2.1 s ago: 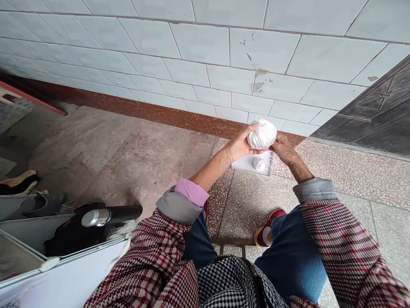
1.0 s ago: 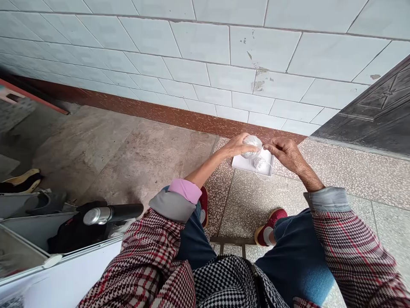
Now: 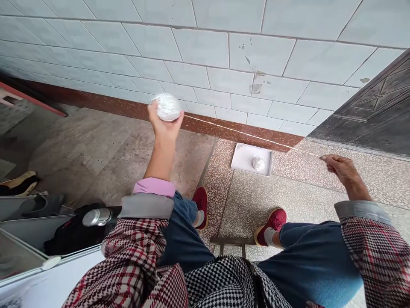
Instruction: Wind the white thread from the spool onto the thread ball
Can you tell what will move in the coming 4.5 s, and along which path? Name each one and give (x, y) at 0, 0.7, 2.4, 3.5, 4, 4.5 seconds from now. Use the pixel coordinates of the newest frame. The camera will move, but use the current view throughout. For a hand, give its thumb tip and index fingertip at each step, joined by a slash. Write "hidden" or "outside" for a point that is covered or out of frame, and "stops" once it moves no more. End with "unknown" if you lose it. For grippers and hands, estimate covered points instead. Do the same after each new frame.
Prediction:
large white thread ball: (167, 108) (264, 144) (232, 113) (263, 134) (249, 131) (273, 147)
left hand: (157, 95)/(165, 93) (262, 137)/(266, 136) (225, 106)/(230, 98) (263, 130)/(263, 128) (258, 133)/(247, 124) (270, 142)/(277, 138)

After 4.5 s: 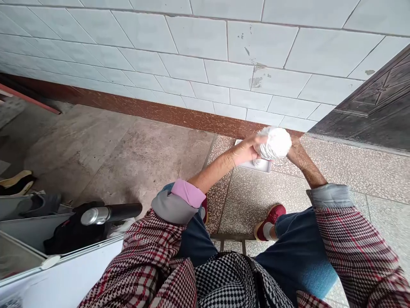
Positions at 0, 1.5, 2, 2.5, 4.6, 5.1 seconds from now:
large white thread ball: (274, 143) (249, 121) (255, 147) (261, 119) (211, 113) (167, 112)
left hand: (271, 138)/(278, 134) (249, 116)/(248, 116) (261, 147)/(258, 139) (249, 110)/(259, 106) (210, 109)/(208, 104) unknown
right hand: (270, 138)/(278, 147) (236, 141)/(237, 144) (271, 135)/(274, 145) (276, 138)/(281, 147) (296, 143)/(296, 147) (275, 141)/(277, 149)

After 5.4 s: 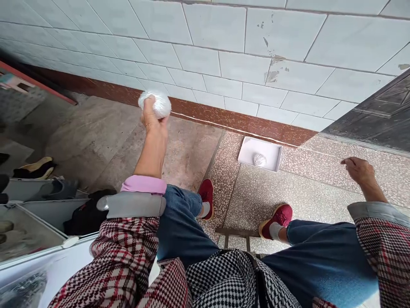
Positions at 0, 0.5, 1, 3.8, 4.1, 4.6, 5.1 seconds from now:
large white thread ball: (155, 104) (263, 119) (271, 130) (255, 114) (268, 118) (275, 142) (286, 167)
left hand: (151, 95)/(153, 96) (259, 109)/(260, 106) (266, 120)/(271, 113) (253, 106)/(253, 101) (268, 108)/(267, 112) (278, 144)/(273, 131) (284, 171)/(293, 155)
right hand: (337, 152)/(338, 163) (265, 124)/(262, 131) (270, 123)/(268, 128) unknown

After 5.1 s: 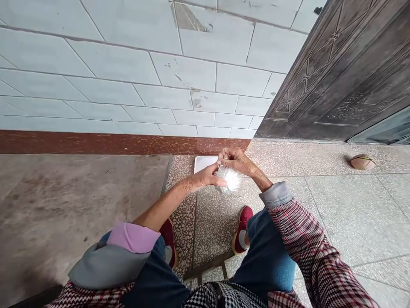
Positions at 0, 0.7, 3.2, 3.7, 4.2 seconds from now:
large white thread ball: (228, 178) (82, 135) (23, 175) (11, 181) (152, 138)
left hand: (226, 182)/(233, 165) (68, 125)/(73, 124) (25, 165)/(12, 172) (10, 173)/outside (144, 132)/(147, 124)
right hand: (214, 160)/(221, 160) (264, 154)/(268, 160) (275, 20)/(273, 47) unknown

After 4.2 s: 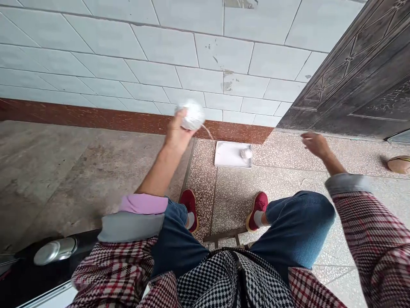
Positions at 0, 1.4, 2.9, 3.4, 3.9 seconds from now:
large white thread ball: (190, 115) (243, 134) (215, 115) (201, 139) (203, 141)
left hand: (187, 108)/(186, 103) (241, 129)/(243, 131) (218, 113)/(220, 103) (203, 136)/(205, 135) (204, 137)/(206, 140)
right hand: (301, 139)/(300, 139) (241, 144)/(240, 146) (249, 152)/(252, 154) (245, 158)/(249, 151) (241, 152)/(244, 148)

